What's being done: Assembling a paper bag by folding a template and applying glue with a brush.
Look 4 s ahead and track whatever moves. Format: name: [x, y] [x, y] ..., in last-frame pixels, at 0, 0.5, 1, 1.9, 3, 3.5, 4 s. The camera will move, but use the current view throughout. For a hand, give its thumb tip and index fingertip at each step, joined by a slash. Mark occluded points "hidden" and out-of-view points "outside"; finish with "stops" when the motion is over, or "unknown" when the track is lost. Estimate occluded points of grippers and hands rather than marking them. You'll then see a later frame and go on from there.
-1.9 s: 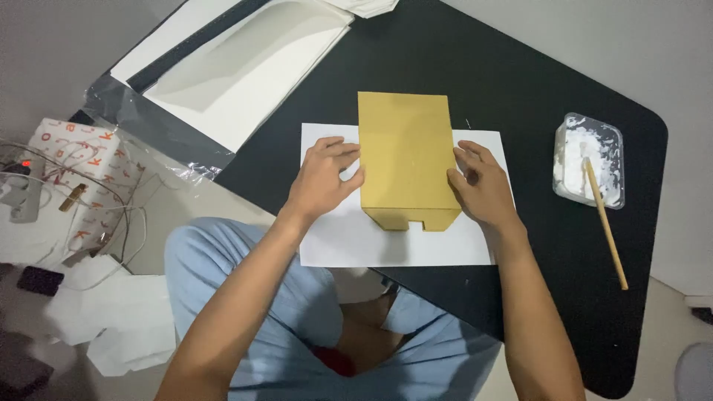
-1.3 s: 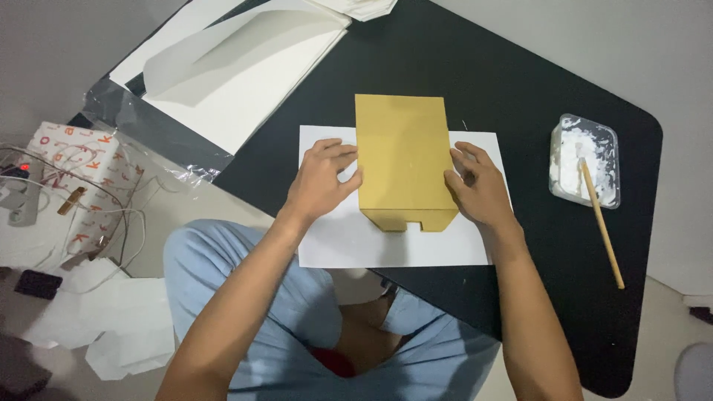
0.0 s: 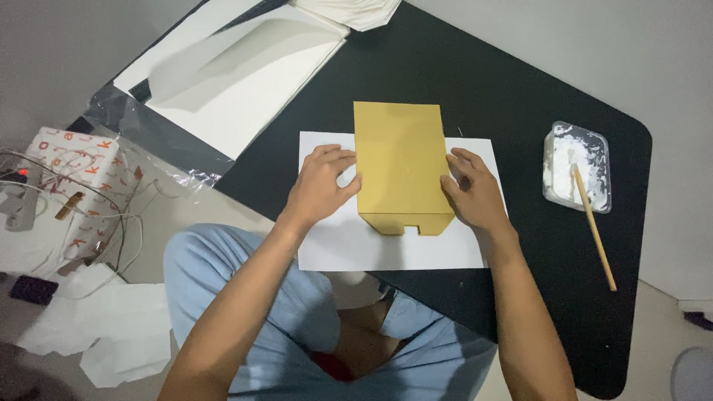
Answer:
yellow cardboard template: [402, 168] [403, 167] [402, 167] [404, 163] [403, 162] [416, 158] [409, 163]
white paper sheet for the bag: [397, 241] [397, 241] [397, 241] [397, 241] [366, 220] [408, 202] [413, 235]
left hand: [366, 176]/[355, 163] [368, 176]/[357, 162] [366, 174]/[355, 161] [315, 180]/[289, 155] [312, 175]/[302, 194] [366, 152]/[374, 157] [367, 179]/[367, 154]

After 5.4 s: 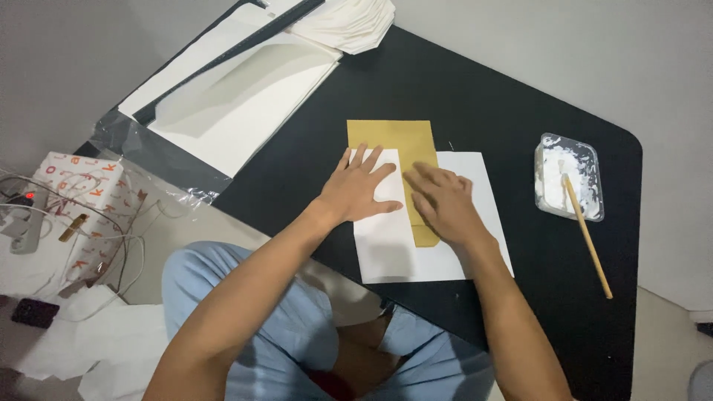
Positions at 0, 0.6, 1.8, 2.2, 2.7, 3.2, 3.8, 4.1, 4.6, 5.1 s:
yellow cardboard template: [410, 165] [411, 159] [410, 148] [411, 145] [412, 146] [410, 147] [393, 150] stops
white paper sheet for the bag: [410, 218] [407, 220] [408, 204] [411, 203] [412, 204] [410, 208] [415, 218] [419, 221] [414, 229] [417, 227]
left hand: [402, 205]/[392, 169] [360, 201]/[368, 186] [341, 178]/[357, 166] [346, 251]/[360, 243] [352, 193]/[360, 184] [345, 234]/[356, 225] [374, 199]/[382, 180] [377, 207]/[389, 190] [378, 212]/[391, 194] [382, 214]/[393, 197]
right hand: [414, 194]/[407, 176] [399, 199]/[398, 181] [400, 183]/[400, 168] [403, 184]/[402, 168] [403, 184]/[401, 167] [404, 188]/[401, 171] [395, 198]/[392, 179] [395, 202]/[390, 184] [398, 212]/[392, 185] [394, 212]/[392, 184]

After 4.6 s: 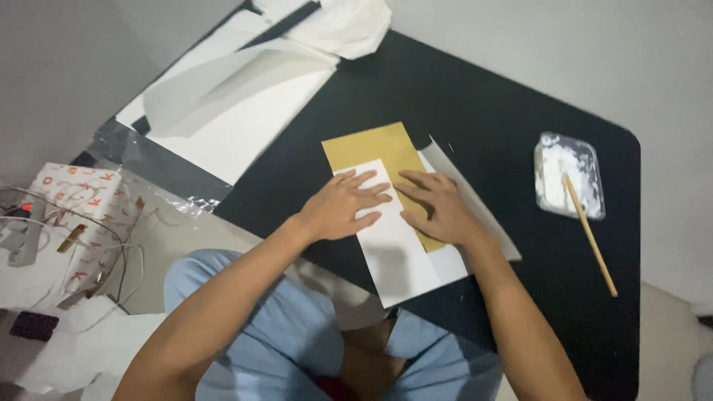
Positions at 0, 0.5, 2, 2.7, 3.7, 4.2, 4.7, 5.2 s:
yellow cardboard template: [390, 156] [391, 155] [391, 159] [398, 161] [372, 146] [374, 147] stops
left hand: [379, 214]/[391, 196] [383, 216]/[393, 199] [374, 219]/[384, 208] [391, 223]/[392, 212] [396, 222]/[399, 210] stops
right hand: [398, 213]/[392, 187] [395, 214]/[392, 186] [418, 200]/[405, 171] [461, 189]/[462, 185] [426, 223]/[419, 219] [425, 224]/[419, 218] [428, 223]/[420, 213] [430, 223]/[420, 211]

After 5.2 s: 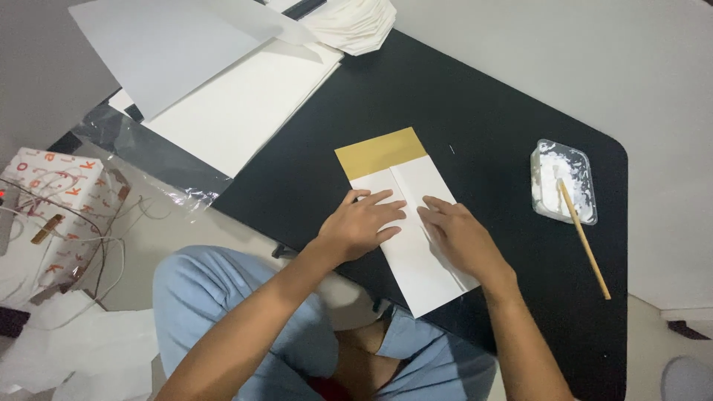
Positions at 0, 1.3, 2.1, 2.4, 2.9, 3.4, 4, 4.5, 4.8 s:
yellow cardboard template: [381, 154] [388, 137] [388, 129] [389, 128] [389, 131] stops
white paper sheet for the bag: [421, 229] [413, 214] [406, 203] [406, 203] [407, 206] stops
left hand: [401, 227]/[402, 216] [384, 200]/[389, 183] [375, 217]/[377, 201] [376, 300]/[381, 288] [383, 199]/[390, 185] [388, 185]/[401, 182] [386, 185]/[397, 185] [395, 186]/[397, 186] [389, 183]/[399, 183]
right hand: [434, 226]/[423, 215] [407, 202]/[400, 182] [393, 187]/[392, 162] [392, 186]/[392, 164] [406, 178]/[396, 160] [424, 183]/[407, 159] [449, 211]/[469, 190] [462, 261]/[481, 229] [481, 254]/[484, 222]

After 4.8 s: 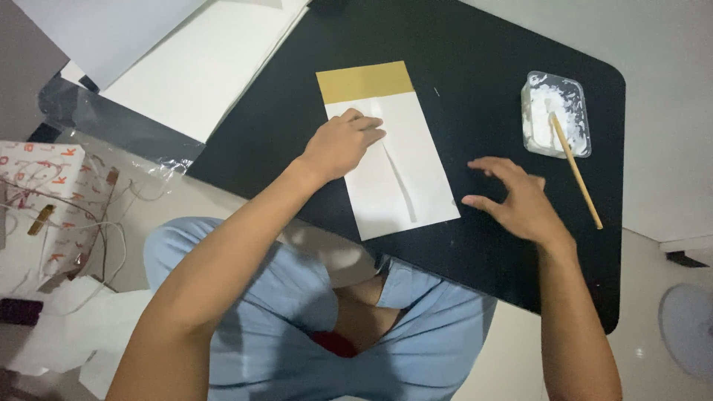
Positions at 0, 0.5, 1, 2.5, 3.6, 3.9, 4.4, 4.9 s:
yellow cardboard template: [364, 82] [363, 79] [380, 84] [381, 87] [377, 86] stops
left hand: [369, 137]/[380, 136] [367, 135]/[377, 134] [365, 138]/[378, 137] [435, 202]/[441, 177] [374, 158]/[385, 139] [376, 160]/[390, 141] [368, 157]/[392, 144] [366, 160]/[393, 145]
right hand: [469, 203]/[472, 168] [424, 155]/[415, 139] [427, 174]/[414, 158] [399, 126]/[381, 115] [411, 130]/[385, 103] [419, 150]/[413, 123] [405, 147]/[403, 123] [403, 145]/[404, 122]

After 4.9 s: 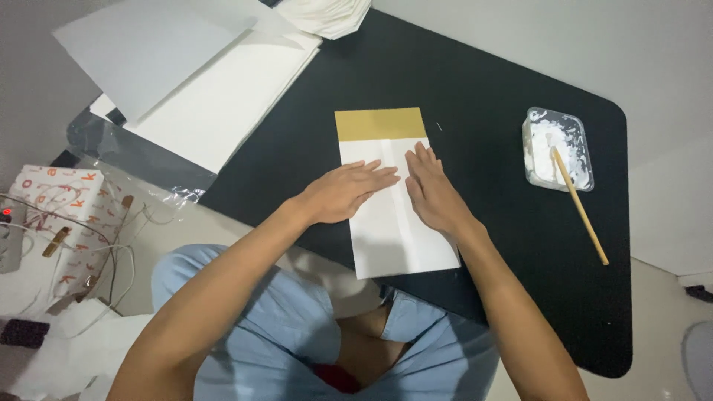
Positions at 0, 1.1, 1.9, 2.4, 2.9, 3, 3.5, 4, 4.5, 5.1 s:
left hand: [372, 189]/[399, 176] [375, 189]/[403, 182] [370, 245]/[379, 222] [376, 266]/[361, 250] [357, 250]/[370, 225] [357, 251]/[371, 226] [363, 277]/[365, 269] [375, 285]/[392, 247] [388, 186]/[398, 169] [394, 191]/[399, 176]
right hand: [409, 176]/[410, 153] [400, 173]/[405, 152] [401, 171]/[403, 150] [400, 171]/[401, 151] [402, 168]/[402, 148] [401, 167]/[401, 145] [402, 167]/[401, 144] [400, 166]/[401, 146] [399, 169]/[399, 149] [432, 173]/[434, 148]

